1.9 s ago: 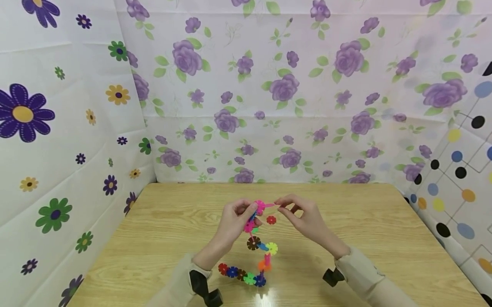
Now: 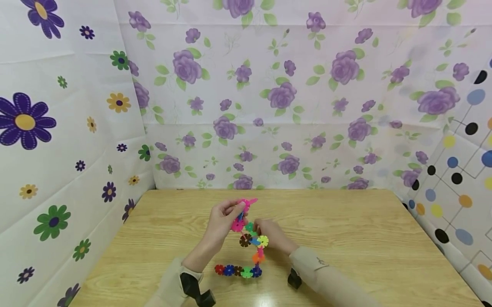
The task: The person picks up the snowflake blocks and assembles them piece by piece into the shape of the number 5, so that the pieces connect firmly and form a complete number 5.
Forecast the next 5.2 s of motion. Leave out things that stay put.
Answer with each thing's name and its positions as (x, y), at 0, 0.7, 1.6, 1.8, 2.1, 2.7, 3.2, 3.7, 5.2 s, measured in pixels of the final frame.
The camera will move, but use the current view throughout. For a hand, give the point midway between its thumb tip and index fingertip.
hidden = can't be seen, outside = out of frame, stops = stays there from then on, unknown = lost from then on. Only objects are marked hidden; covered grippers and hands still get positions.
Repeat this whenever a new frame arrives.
multicolored snowflake block chain: (245, 240) (247, 241) (248, 242) (248, 242) (246, 241) (247, 241) (249, 245) (251, 249) (250, 253)
light green snowflake block: (253, 235) (260, 231) (268, 223) (270, 219) (272, 214) stops
left hand: (243, 202) (245, 206) (244, 206) (245, 206) (247, 206) (250, 212) (252, 215) stops
right hand: (252, 232) (260, 226) (266, 217) (268, 213) (269, 209) stops

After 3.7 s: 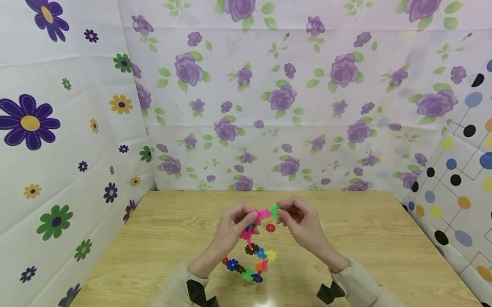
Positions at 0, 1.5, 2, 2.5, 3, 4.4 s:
light green snowflake block: (274, 211) (274, 213) (272, 211) (264, 203) (256, 199) (256, 200)
left hand: (253, 216) (255, 216) (252, 216) (249, 204) (244, 200) (244, 201)
right hand: (274, 209) (272, 208) (275, 205) (273, 212) (269, 220) (269, 229)

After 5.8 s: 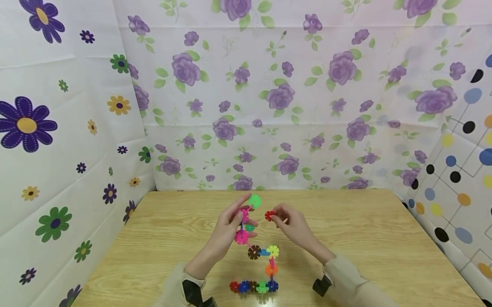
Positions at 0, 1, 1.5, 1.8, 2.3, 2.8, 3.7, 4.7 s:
multicolored snowflake block chain: (254, 252) (255, 258) (259, 263) (258, 264) (256, 258) (248, 253) (242, 245) (241, 247)
light green snowflake block: (254, 201) (261, 206) (264, 208) (264, 209) (262, 206) (253, 204) (246, 202) (244, 203)
red snowflake block: (270, 216) (272, 208) (274, 209) (274, 210) (272, 207) (264, 204) (256, 201) (253, 204)
left hand: (245, 201) (250, 206) (254, 208) (254, 209) (254, 204) (250, 205) (243, 203) (245, 199)
right hand: (267, 214) (269, 207) (272, 209) (270, 211) (267, 208) (258, 204) (255, 224) (248, 228)

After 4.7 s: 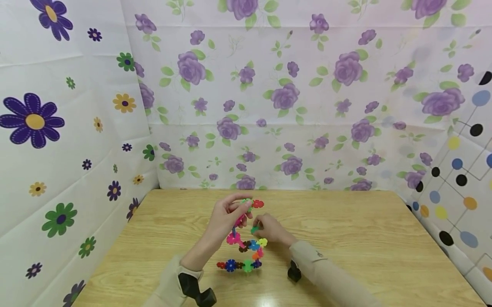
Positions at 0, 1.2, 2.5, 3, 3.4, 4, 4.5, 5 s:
multicolored snowflake block chain: (244, 246) (247, 250) (249, 257) (249, 260) (247, 259) (249, 263) (246, 261) (252, 255)
light green snowflake block: (248, 202) (245, 202) (251, 206) (254, 210) (254, 211) (256, 213) (256, 214) (261, 210)
red snowflake block: (258, 204) (258, 203) (262, 207) (265, 213) (264, 215) (265, 216) (266, 215) (274, 217)
teal green snowflake block: (254, 229) (269, 216) (275, 213) (276, 216) (275, 219) (275, 218) (276, 218) (284, 222)
left hand: (249, 198) (251, 204) (256, 206) (259, 207) (260, 208) (261, 207) (261, 207) (267, 202)
right hand: (251, 228) (265, 211) (274, 209) (274, 215) (274, 218) (273, 213) (279, 205) (262, 205)

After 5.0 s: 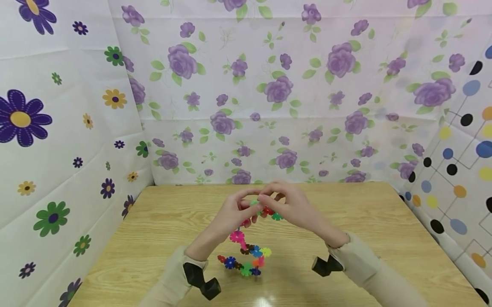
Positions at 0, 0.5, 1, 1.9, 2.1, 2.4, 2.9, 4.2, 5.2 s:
multicolored snowflake block chain: (246, 249) (247, 249) (253, 241) (260, 225) (261, 224) (261, 223) (266, 228) (269, 239) (269, 238)
light green snowflake block: (255, 205) (259, 211) (266, 205) (281, 191) (290, 194) (299, 207) (303, 242) (289, 280) (285, 279)
red snowflake block: (268, 211) (275, 218) (276, 210) (290, 197) (298, 202) (303, 216) (300, 249) (281, 284) (276, 282)
teal green snowflake block: (277, 216) (283, 222) (285, 215) (299, 205) (305, 210) (306, 226) (298, 256) (272, 288) (268, 284)
left hand: (261, 197) (266, 201) (239, 198) (253, 237) (247, 239) (236, 230) (238, 219) (252, 214) (252, 213)
right hand: (256, 199) (255, 209) (260, 200) (276, 185) (285, 189) (297, 201) (304, 238) (290, 280) (285, 279)

